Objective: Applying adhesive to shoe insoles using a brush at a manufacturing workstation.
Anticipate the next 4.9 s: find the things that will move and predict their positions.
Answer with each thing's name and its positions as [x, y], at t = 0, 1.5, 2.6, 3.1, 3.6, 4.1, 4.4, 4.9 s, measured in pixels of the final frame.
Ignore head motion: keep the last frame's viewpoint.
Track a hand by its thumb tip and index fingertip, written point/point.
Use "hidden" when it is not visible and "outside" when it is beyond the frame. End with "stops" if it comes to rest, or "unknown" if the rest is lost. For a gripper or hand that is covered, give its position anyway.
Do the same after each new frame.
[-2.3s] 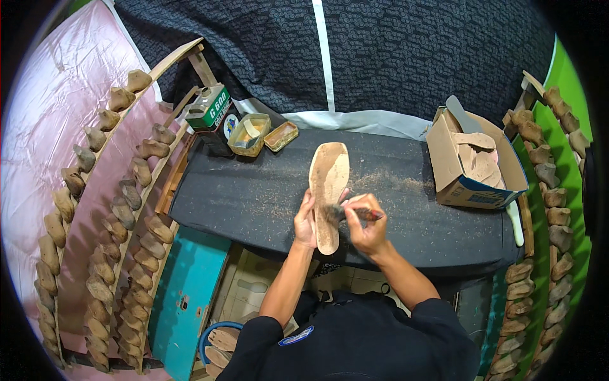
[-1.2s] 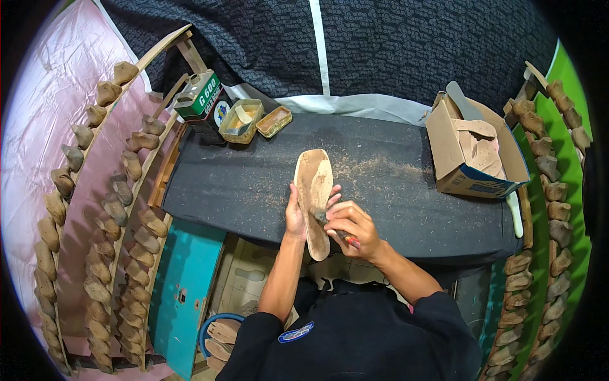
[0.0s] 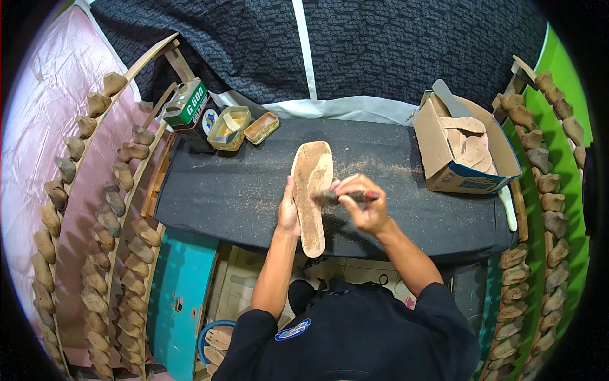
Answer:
tan shoe insole: [310, 195] [315, 194] [319, 195] [306, 202] [307, 200] [319, 201] [329, 199] [328, 189]
brush with red-tipped handle: [346, 197] [347, 177] [362, 155] [328, 206] [324, 207] [352, 195] [353, 178] [358, 198]
left hand: [288, 176]/[320, 167] [290, 178]/[312, 167] [299, 184]/[316, 170] [286, 185]/[306, 175] [288, 185]/[303, 174] [301, 182]/[325, 173] [311, 183]/[334, 178] [312, 178]/[333, 172]
right hand: [339, 199]/[341, 195] [342, 175]/[343, 172] [355, 155]/[356, 154] [321, 209]/[324, 204] [318, 210]/[321, 205] [346, 196]/[346, 191] [350, 182]/[352, 178] [352, 201]/[352, 193]

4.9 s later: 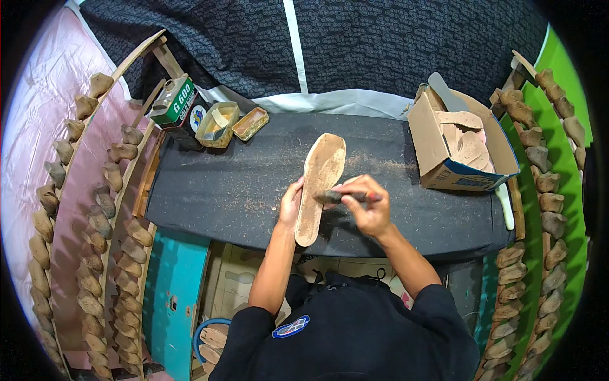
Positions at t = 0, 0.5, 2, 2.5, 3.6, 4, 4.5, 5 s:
tan shoe insole: [317, 187] [326, 176] [266, 161] [230, 163] [217, 171] [216, 185] [226, 258] [234, 328]
brush with red-tipped handle: [347, 197] [348, 199] [295, 167] [258, 183] [256, 123] [248, 125] stops
left hand: [300, 175]/[322, 169] [309, 166]/[326, 159] [252, 164]/[263, 147] [218, 165]/[227, 151] [205, 175]/[211, 163] [202, 190]/[206, 177] [217, 269]/[211, 258] [234, 338]/[226, 333]
right hand: [341, 200]/[341, 192] [343, 201]/[345, 198] [293, 164]/[294, 161] [259, 176]/[259, 176] [259, 140]/[253, 127] [235, 164]/[233, 151] [235, 258]/[228, 240] [242, 328]/[230, 314]

